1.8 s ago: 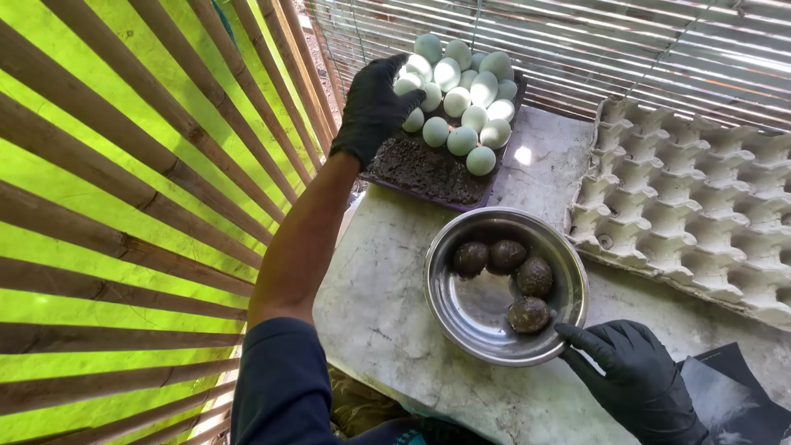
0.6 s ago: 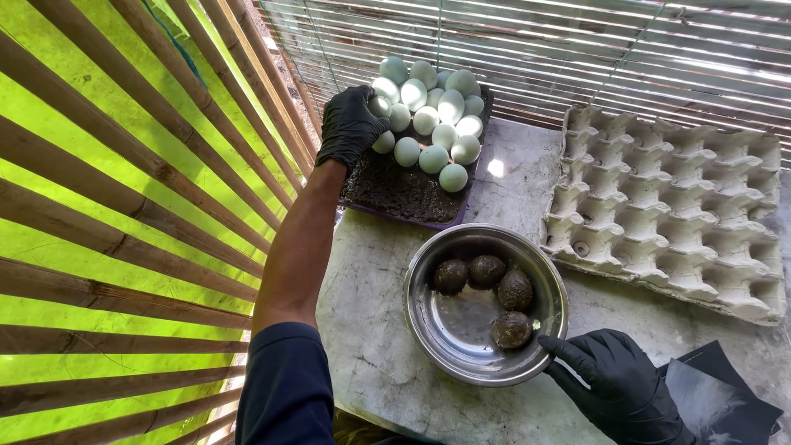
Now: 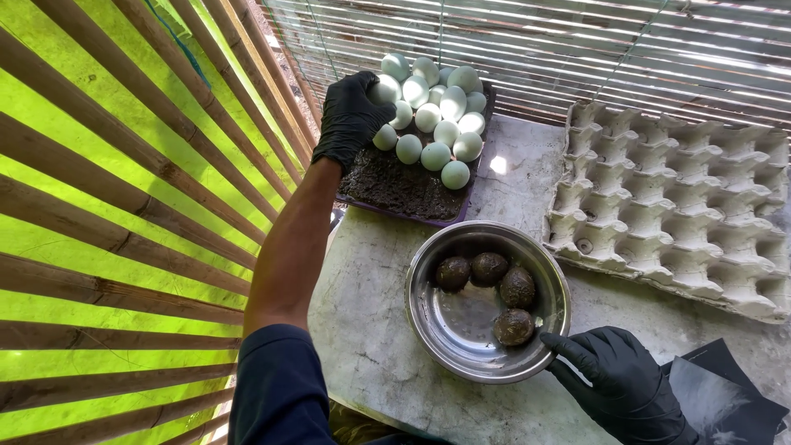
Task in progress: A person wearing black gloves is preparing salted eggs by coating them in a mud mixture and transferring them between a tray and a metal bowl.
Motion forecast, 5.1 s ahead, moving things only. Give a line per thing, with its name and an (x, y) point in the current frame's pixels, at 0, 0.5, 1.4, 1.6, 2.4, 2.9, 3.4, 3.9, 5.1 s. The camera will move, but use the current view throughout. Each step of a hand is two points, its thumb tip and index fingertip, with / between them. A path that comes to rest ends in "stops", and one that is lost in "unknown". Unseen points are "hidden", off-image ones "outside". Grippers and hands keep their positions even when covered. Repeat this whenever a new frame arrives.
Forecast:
pale blue duck egg, mud-coated: (374, 95) (399, 190) (398, 182) (393, 180) (373, 171) (379, 175) (384, 179) stops
left hand: (391, 108)/(382, 94) (400, 204)/(406, 175) (401, 188)/(393, 178) (404, 186)/(398, 166) (381, 164)/(367, 171) (395, 183)/(387, 168) (392, 191)/(373, 181) (398, 189)/(380, 179) (399, 171)/(384, 171)

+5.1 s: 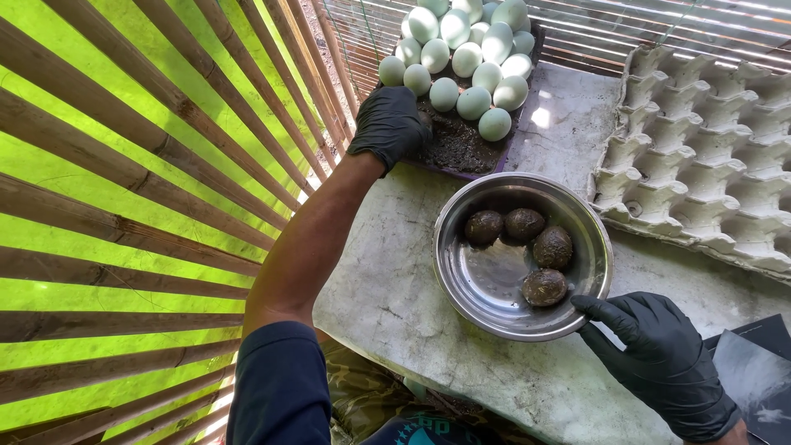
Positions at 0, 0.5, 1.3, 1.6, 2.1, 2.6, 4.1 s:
pale blue duck egg, mud-coated: (421, 122) (431, 119) (433, 124) (437, 130) (437, 134) stops
left hand: (433, 115)/(417, 115) (438, 135)/(426, 115) (452, 126)/(417, 135) (432, 123)/(428, 125) (445, 134)/(417, 141) (429, 123)/(429, 109) (454, 150)/(424, 142)

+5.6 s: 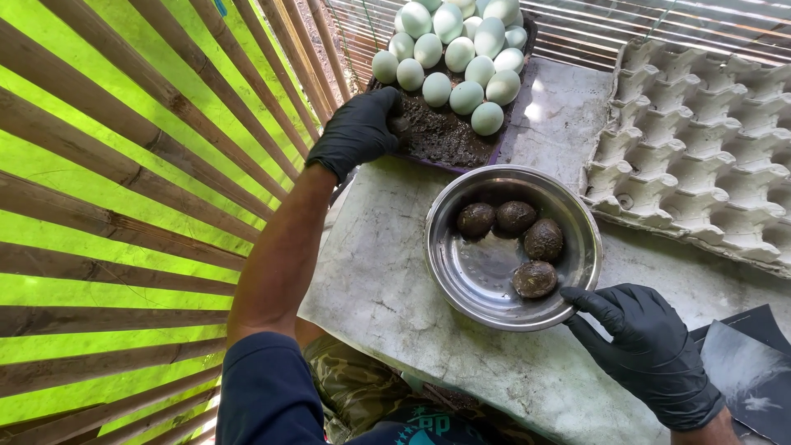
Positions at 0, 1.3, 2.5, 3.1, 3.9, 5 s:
pale blue duck egg, mud-coated: (398, 126) (421, 128) (409, 118) (435, 127) (432, 126) (414, 123)
left hand: (394, 132)/(394, 120) (413, 135)/(433, 117) (418, 134)/(402, 117) (450, 129)/(424, 122) (441, 136)/(418, 128) (409, 142)/(399, 123)

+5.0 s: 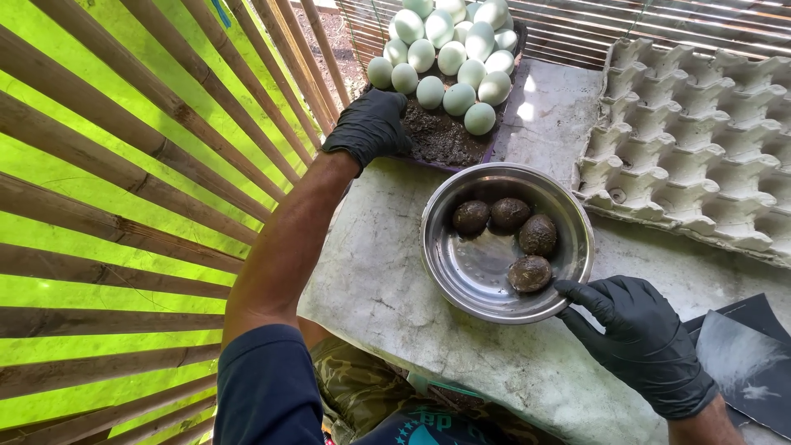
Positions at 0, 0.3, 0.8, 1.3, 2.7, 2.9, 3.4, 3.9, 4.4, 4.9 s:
pale blue duck egg, mud-coated: (409, 124) (404, 123) (407, 119) (411, 128) (493, 275) (491, 276) (489, 281) (494, 284) (491, 278) (491, 278)
left hand: (405, 143)/(395, 125) (407, 147)/(403, 120) (414, 130)/(420, 116) (408, 147)/(407, 135) (502, 287)/(485, 271) (498, 286)/(477, 272) (502, 286)/(469, 277) (502, 283)/(476, 272) (460, 91)/(453, 70) (479, 86)/(480, 60)

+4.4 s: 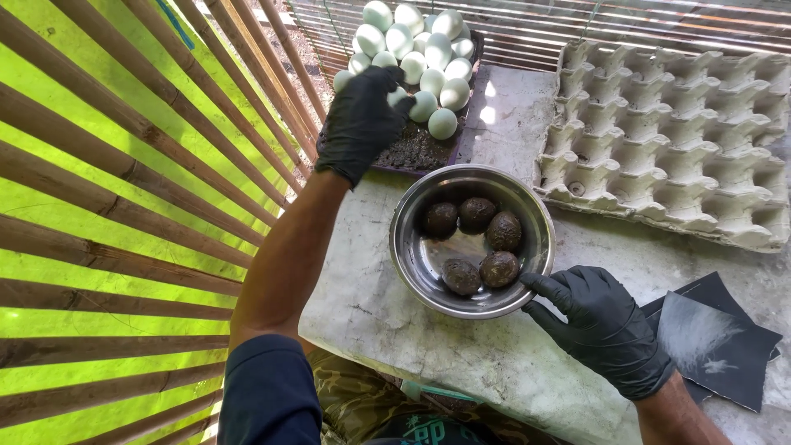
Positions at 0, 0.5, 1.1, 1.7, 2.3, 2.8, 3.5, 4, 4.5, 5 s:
pale blue duck egg: (442, 124) (442, 124) (446, 128) (423, 130) (399, 132) (409, 140) (409, 140) (390, 141) (372, 142) hidden
left hand: (416, 98)/(407, 79) (435, 93)/(434, 68) (444, 110)/(446, 117) (445, 107)/(445, 120) (403, 141)/(401, 116) (407, 143)/(415, 121) (424, 136)/(393, 144) (403, 128)/(392, 129) (364, 131)/(372, 124) (391, 145)/(367, 135)

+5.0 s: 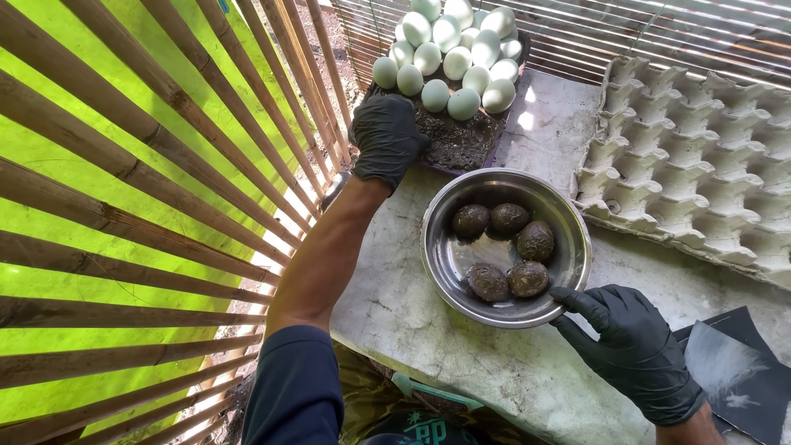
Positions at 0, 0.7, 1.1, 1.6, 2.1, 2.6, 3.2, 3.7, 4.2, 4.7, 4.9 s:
left hand: (426, 139)/(403, 126) (443, 147)/(404, 122) (415, 125)/(403, 117) (420, 127)/(402, 118) (421, 123)/(418, 114) (413, 103)/(419, 93) (420, 113)/(409, 120) (428, 128)/(415, 124) (424, 113)/(412, 116) (416, 115)/(415, 106) (424, 115)/(422, 99)

